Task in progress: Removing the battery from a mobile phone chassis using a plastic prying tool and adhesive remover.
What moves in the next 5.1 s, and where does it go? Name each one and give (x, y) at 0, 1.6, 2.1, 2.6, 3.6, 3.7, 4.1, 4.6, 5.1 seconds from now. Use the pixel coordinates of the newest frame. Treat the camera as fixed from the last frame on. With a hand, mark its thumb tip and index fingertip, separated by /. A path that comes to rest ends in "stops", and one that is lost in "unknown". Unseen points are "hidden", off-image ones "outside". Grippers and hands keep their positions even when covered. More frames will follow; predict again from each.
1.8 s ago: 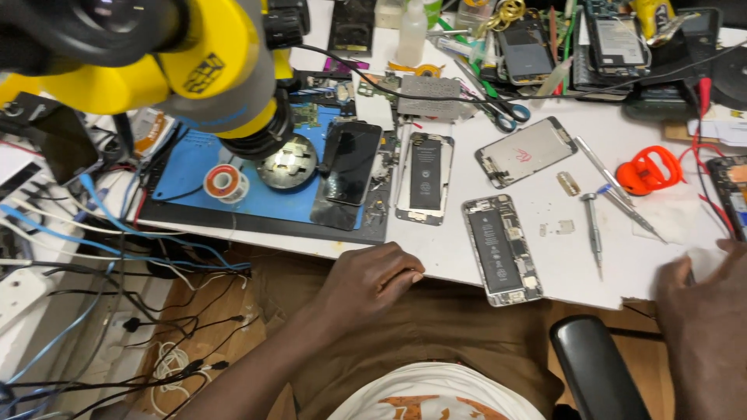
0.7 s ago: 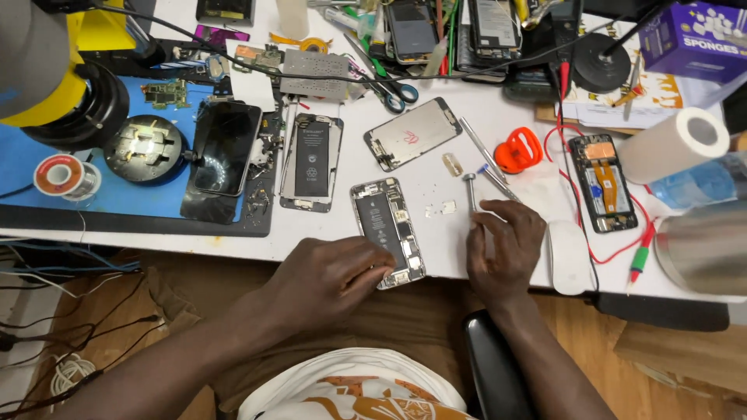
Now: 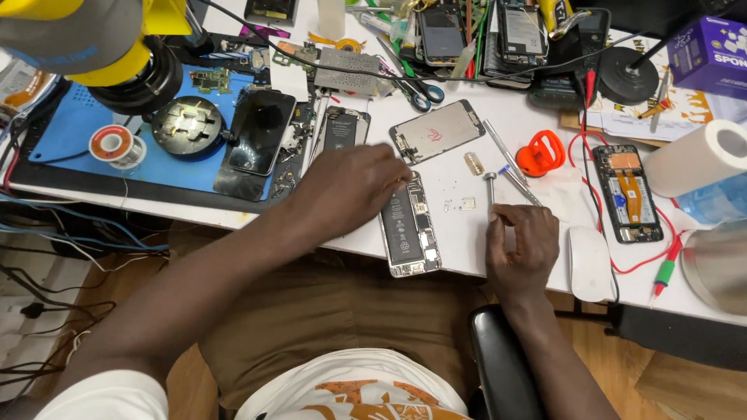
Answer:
open phone chassis with black battery: (409, 228) (409, 228) (409, 228) (409, 228) (401, 237) (402, 241) (404, 245) (396, 244) (396, 241)
green toothbrush: hidden hidden hidden outside (429, 245) (431, 245) (431, 242) (438, 230) (422, 211)
right hand: (499, 211)/(493, 208) (490, 217)/(488, 211) (481, 215)/(471, 212) (496, 196)/(546, 160) (428, 260)/(439, 249) (427, 257)/(439, 251) (434, 255)/(440, 248) (440, 238)/(446, 232) (432, 266)/(420, 203)

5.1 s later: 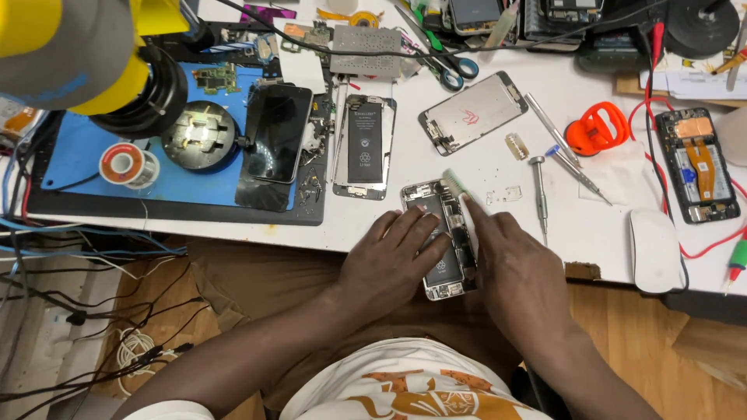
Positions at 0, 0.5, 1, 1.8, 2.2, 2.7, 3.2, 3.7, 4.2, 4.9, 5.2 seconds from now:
green toothbrush: (469, 205) (455, 211) (453, 198) (456, 182) (462, 188) (457, 212) (462, 215) (450, 192) (418, 204) (468, 217) (602, 195)
left hand: (425, 253)/(445, 236) (435, 235)/(443, 227) (436, 235)/(444, 224) (440, 236)/(447, 226) (441, 235)/(447, 225) (437, 235)/(447, 221) (440, 233)/(448, 221) (444, 232)/(446, 222) (434, 234)/(433, 231) (440, 235)/(447, 221) (426, 231)/(443, 220)
right hand: (483, 264)/(467, 197) (473, 286)/(461, 210) (480, 255)/(462, 191) (490, 226)/(457, 174) (494, 236)/(464, 181) (483, 278)/(460, 214) (489, 270)/(463, 211) (476, 248)/(452, 194) (460, 246)/(424, 203) (498, 270)/(472, 219) (602, 206)/(601, 195)

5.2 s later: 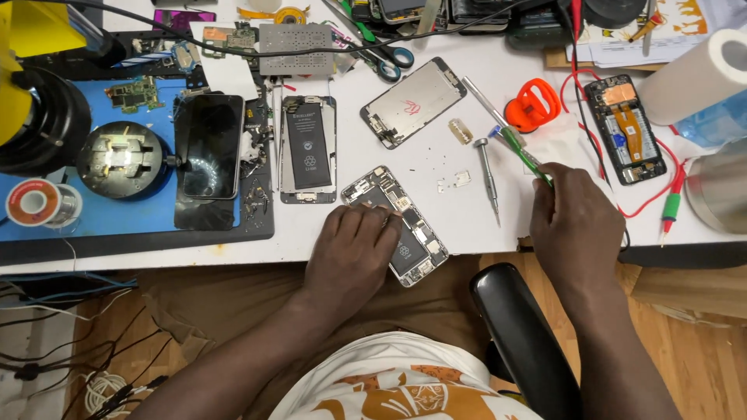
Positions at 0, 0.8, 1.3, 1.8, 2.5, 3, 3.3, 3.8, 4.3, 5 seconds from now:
open phone chassis with black battery: (394, 226) (403, 224) (406, 219) stops
slim silver metal prying tool: (493, 111) (473, 87) (446, 200) (410, 195) (406, 191) (406, 191) (408, 190) (418, 185) (427, 184) (434, 185)
left hand: (380, 228)/(395, 215) (380, 258)/(403, 212) (400, 249)/(404, 214) stops
right hand: (544, 181)/(542, 170) (506, 109)/(495, 99) (432, 199)/(433, 191) (403, 200)/(393, 194) (400, 195)/(395, 194) (400, 195)/(394, 194) (401, 194)/(396, 193) (408, 191)/(406, 188) (417, 188)/(411, 186) (421, 189)/(416, 188)

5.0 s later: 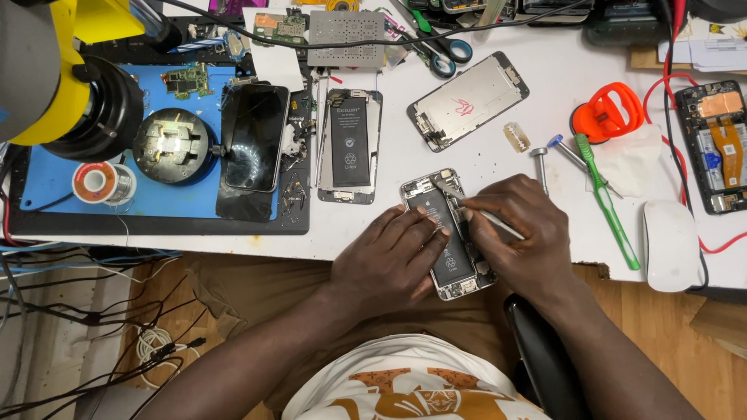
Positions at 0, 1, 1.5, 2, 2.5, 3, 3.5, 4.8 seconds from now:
open phone chassis with black battery: (447, 234) (449, 236) (448, 237) (444, 241) (445, 244) (444, 244) (438, 246) (433, 243)
green toothbrush: (607, 203) (607, 203) (607, 203) (607, 203) (606, 189) (553, 179) (456, 190) (419, 193)
slim silver metal prying tool: (483, 213) (493, 209) (497, 218) (501, 261) (577, 181) (562, 206) stops
left hand: (433, 263)/(445, 233) (432, 265)/(446, 234) (432, 265)/(446, 235) (428, 266)/(445, 239) (417, 266)/(447, 241) (416, 266)/(445, 246) (431, 263)/(442, 246) (422, 269)/(439, 244)
right hand: (467, 208)/(461, 206) (482, 202)/(477, 201) (489, 211)/(482, 210) (499, 256)/(491, 252) (588, 211)/(582, 198) (587, 224)/(567, 219) (495, 239)/(459, 190) (458, 240)/(424, 191)

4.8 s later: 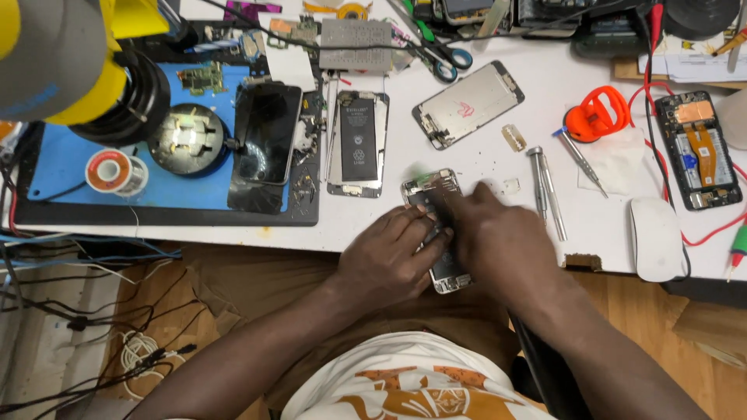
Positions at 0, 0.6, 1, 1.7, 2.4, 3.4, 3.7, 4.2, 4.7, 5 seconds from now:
open phone chassis with black battery: (441, 231) (453, 213) (446, 170) (457, 216) (454, 210) (453, 211) (445, 206) (441, 197) (469, 258) (456, 243)
green toothbrush: (427, 186) (488, 190) (479, 188) (454, 221) (487, 192) (534, 164) (622, 126) (557, 163) (518, 186) (485, 187)
left hand: (430, 256)/(447, 231) (414, 227)/(448, 213) (422, 192)/(430, 153) (449, 232)/(458, 196) (449, 228)/(453, 193) (448, 232)/(450, 191) (441, 224)/(444, 189) (426, 204)/(434, 171) (481, 231)/(481, 189) (467, 212)/(471, 181)
right hand: (464, 229)/(431, 183) (465, 213)/(467, 177) (470, 220)/(479, 189) (472, 216)/(495, 205) (512, 178)/(527, 170) (546, 157)/(580, 148) (619, 123)/(656, 132) (574, 168)/(580, 151) (488, 193)/(477, 163) (500, 187)/(539, 171)

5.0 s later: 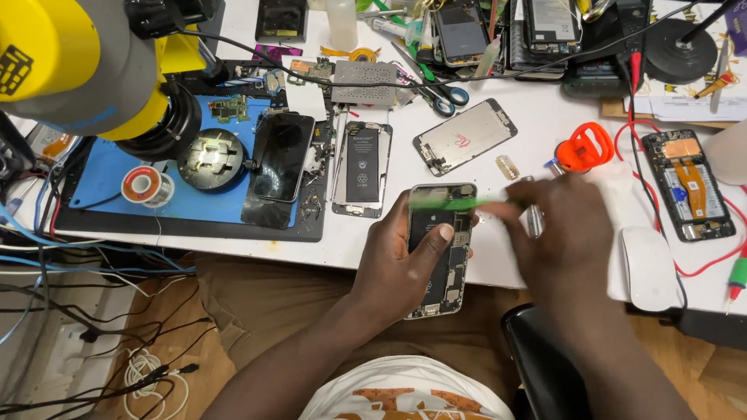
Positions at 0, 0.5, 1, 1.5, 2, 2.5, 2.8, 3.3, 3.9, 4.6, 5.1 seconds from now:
open phone chassis with black battery: (439, 251) (430, 237) (444, 219) (435, 210) (432, 215) (393, 168) (404, 160) (396, 159) (400, 172) (430, 208) (437, 236)
green toothbrush: (469, 204) (477, 219) (484, 233) (479, 221) (476, 213) (459, 272) (428, 276) (463, 247) (543, 253) (599, 187) (632, 149)
left hand: (448, 222)/(454, 196) (444, 214)/(445, 188) (457, 212)/(449, 178) (453, 200)/(443, 168) (436, 204)/(428, 175) (397, 142)/(373, 100) (404, 132)/(374, 89) (403, 135)/(380, 98) (404, 145)/(380, 105) (439, 178)/(443, 147) (408, 174)/(467, 172)
right hand: (484, 205)/(517, 191) (522, 174)/(535, 180) (496, 249)/(504, 258) (484, 236)/(495, 251) (488, 223)/(491, 238) (468, 288)/(474, 293) (470, 280)/(468, 285) (463, 272)/(469, 280) (550, 283)/(541, 281) unknown

